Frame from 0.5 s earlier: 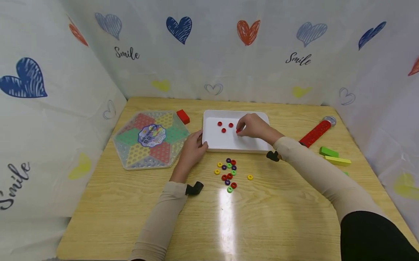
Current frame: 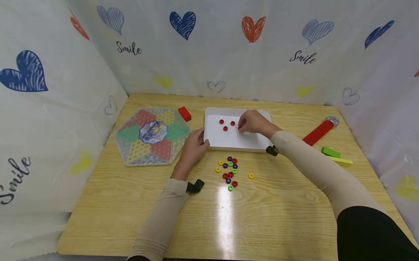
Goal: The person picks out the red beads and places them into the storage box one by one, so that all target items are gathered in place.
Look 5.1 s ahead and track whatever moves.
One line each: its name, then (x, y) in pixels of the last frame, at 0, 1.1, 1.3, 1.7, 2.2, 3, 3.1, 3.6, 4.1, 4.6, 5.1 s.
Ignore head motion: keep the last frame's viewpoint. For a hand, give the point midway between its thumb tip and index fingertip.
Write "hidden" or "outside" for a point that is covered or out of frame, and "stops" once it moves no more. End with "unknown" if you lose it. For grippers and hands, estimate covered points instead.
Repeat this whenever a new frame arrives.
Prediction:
red bead: (234, 160) (234, 160) (234, 160) (234, 160) (234, 160) (235, 161) (235, 161) (234, 160) (238, 158) (245, 144) (251, 127)
right hand: (237, 130) (242, 126) (245, 125) (245, 145) (236, 161) (232, 164) (231, 164) (232, 164) (236, 162) (244, 147) (249, 127)

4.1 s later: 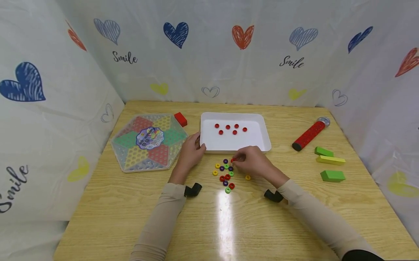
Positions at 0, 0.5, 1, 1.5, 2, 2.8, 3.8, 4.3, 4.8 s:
red bead: (233, 160) (240, 147) (245, 129) (246, 124) stops
right hand: (231, 164) (239, 149) (243, 130) (244, 125) (244, 124) (245, 122) (240, 138) (232, 173) (229, 188)

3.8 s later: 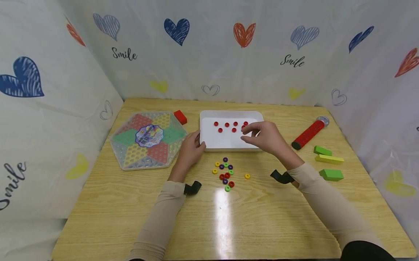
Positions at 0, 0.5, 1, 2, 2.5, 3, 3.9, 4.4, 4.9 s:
red bead: (231, 184) (231, 184) (231, 183) (232, 154) (227, 137) stops
right hand: (241, 137) (232, 172) (229, 186) (230, 157) (225, 138) (225, 136) (227, 136) (228, 152) (225, 172)

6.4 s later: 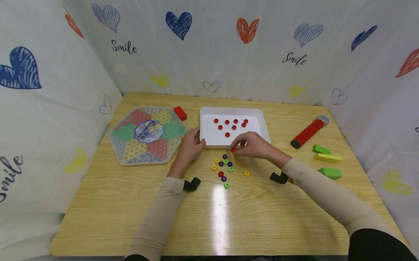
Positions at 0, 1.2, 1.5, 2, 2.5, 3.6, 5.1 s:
red bead: (233, 150) (234, 133) stops
red bead: (221, 174) (221, 174) (221, 174) (221, 174) (221, 174) (221, 173) (243, 135)
right hand: (232, 152) (232, 135) (233, 134) (232, 138) (222, 166) (218, 175) (241, 135)

